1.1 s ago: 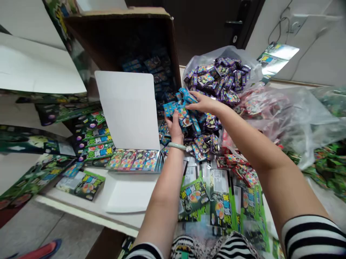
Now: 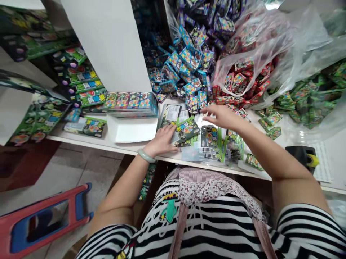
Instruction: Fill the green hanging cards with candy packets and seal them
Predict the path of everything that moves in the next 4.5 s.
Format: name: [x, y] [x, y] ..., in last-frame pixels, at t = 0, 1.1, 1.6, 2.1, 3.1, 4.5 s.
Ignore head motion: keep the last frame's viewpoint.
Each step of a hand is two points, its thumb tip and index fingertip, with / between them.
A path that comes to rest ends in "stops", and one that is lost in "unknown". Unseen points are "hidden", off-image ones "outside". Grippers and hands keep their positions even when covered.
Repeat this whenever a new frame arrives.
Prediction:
green hanging card: [185, 132] [194, 138] [175, 139] [185, 131] [189, 130] [203, 144]
red candy packet: hidden [240, 116] [240, 116] [236, 115] [231, 132] [217, 146]
left hand: [179, 147]/[177, 125] [192, 161]/[191, 122] [152, 127]/[186, 123] [189, 143]/[185, 117] [192, 144]/[188, 116] [202, 155]/[208, 130]
right hand: [201, 117]/[197, 111] [264, 139]/[273, 129] unknown

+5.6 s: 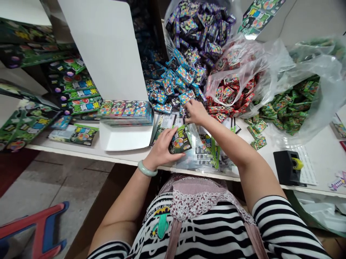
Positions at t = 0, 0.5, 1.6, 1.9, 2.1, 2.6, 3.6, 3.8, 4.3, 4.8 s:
green hanging card: [180, 140] [189, 142] [179, 139] [174, 137] [180, 138] [187, 140] [197, 143] [196, 142] [200, 148] [202, 159]
purple candy packet: [185, 111] [210, 136] hidden hidden hidden hidden hidden hidden hidden hidden
blue candy packet: [197, 109] [197, 109] [194, 107] [207, 114] [211, 130] [209, 129] [216, 128] [212, 139] [214, 146] [204, 140]
left hand: [185, 154]/[179, 126] [193, 157]/[191, 128] [185, 152]/[177, 125] [182, 150]/[172, 123] [185, 150]/[177, 123] [191, 154]/[187, 127] [199, 155]/[196, 129] [199, 156]/[196, 130] [200, 159]/[200, 133] [204, 146]/[200, 135]
right hand: [186, 118]/[184, 105] [221, 147]/[204, 121] [192, 114]/[197, 103] [207, 118]/[206, 109] [209, 133]/[210, 123] [218, 138]/[206, 127] [212, 133]/[217, 119] [211, 136]/[212, 129] [208, 141]/[207, 134] [212, 140]/[208, 140]

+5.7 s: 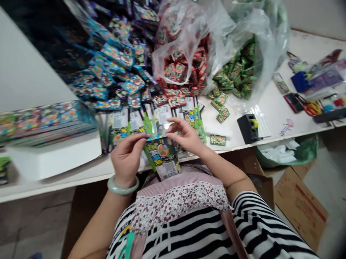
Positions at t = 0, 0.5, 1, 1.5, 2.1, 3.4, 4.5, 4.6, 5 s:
left hand: [147, 139]/[144, 134] [155, 136]/[150, 139] [155, 144]/[153, 136] [151, 139]/[147, 135] [156, 139]/[151, 135] [154, 139]/[150, 134] [162, 141]/[156, 138] [162, 139]/[155, 138] [166, 155]/[162, 142]
right hand: [167, 135]/[165, 129] [161, 136]/[165, 136] [168, 141]/[167, 142] [225, 137]/[220, 129] [223, 123]/[220, 122] [223, 124]/[223, 124] [159, 134]/[161, 133] [160, 133]/[161, 133] [158, 140]/[165, 138]

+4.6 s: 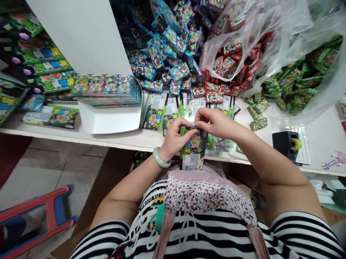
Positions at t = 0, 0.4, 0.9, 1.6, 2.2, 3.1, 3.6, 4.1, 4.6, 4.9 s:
green hanging card: [194, 147] [196, 149] [93, 71] [101, 79] stops
green hanging card: [170, 114] [170, 114] [170, 114] [170, 114] [171, 124] [177, 126] [176, 122] [182, 114] [183, 107] [193, 122]
left hand: [197, 130]/[190, 128] [196, 148]/[194, 133] [90, 79]/[90, 68] [181, 141]/[173, 123] [188, 149]/[190, 135] [171, 119]/[168, 121] [171, 115]/[174, 111] [166, 108]/[174, 101] [172, 106]/[172, 96] [184, 117]/[183, 113]
right hand: [195, 124]/[197, 125] [193, 130]/[198, 131] [205, 126]/[204, 128] [199, 130]/[198, 130] [176, 120]/[180, 105] [183, 112]/[185, 99] [184, 106]/[185, 95] [190, 106]/[191, 103] [198, 96]/[195, 88] [193, 119]/[199, 122]

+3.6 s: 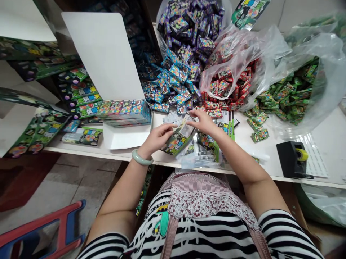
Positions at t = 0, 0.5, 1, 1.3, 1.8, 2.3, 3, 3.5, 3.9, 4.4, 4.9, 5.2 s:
green hanging card: [179, 137] [181, 131] [182, 125] [190, 137] [196, 157] [191, 166] [182, 167] [181, 165] [189, 163] [200, 160] stops
left hand: [175, 132]/[178, 128] [170, 126]/[177, 120] [175, 124]/[175, 116] [185, 132]/[185, 129] [190, 142]/[182, 125] [181, 146]/[182, 144] [184, 144]/[180, 144] [182, 144]/[179, 146] [184, 150]/[183, 144] [187, 143]/[184, 140] [188, 142]/[186, 137] [189, 141]/[187, 138]
right hand: [186, 123]/[187, 113] [189, 124]/[190, 121] [195, 116]/[193, 109] [193, 134]/[199, 136] [205, 152]/[210, 134] [202, 149]/[203, 147] [192, 145]/[195, 139] [193, 144]/[192, 146] [200, 150]/[197, 148] [224, 149]/[221, 140] [252, 145]/[249, 144] [258, 140]/[256, 139]

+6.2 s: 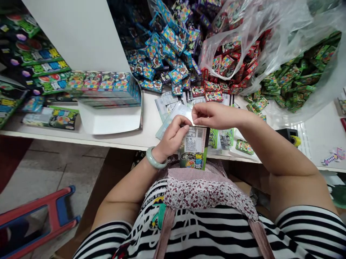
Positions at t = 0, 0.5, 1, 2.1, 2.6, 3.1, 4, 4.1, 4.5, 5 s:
green hanging card: [194, 147] [192, 147] [176, 136] [200, 121] [196, 125] [196, 129] [182, 118] [182, 116] [185, 123] [184, 123]
green candy packet: [259, 121] [259, 121] [259, 121] [230, 119] [224, 120] [217, 132] hidden hidden hidden hidden
red candy packet: [214, 96] [214, 96] [214, 96] [214, 96] [214, 96] [214, 96] [211, 98] [212, 98] [208, 114] [204, 125]
left hand: [189, 125]/[190, 125] [194, 126]/[188, 122] [165, 113]/[163, 106] [193, 132]/[201, 108] [192, 137]/[198, 111] [193, 141]/[197, 116] [185, 131]/[179, 105] [185, 131]/[179, 103] [185, 136]/[183, 108] [186, 137]/[183, 109]
right hand: [193, 125]/[196, 123] [192, 122]/[195, 120] [237, 115]/[235, 110] [226, 131]/[227, 118] [220, 133]/[219, 121] [218, 128]/[214, 121] [207, 103]/[212, 96] [209, 103]/[213, 97] [213, 126]/[204, 115] [199, 135]/[194, 119]

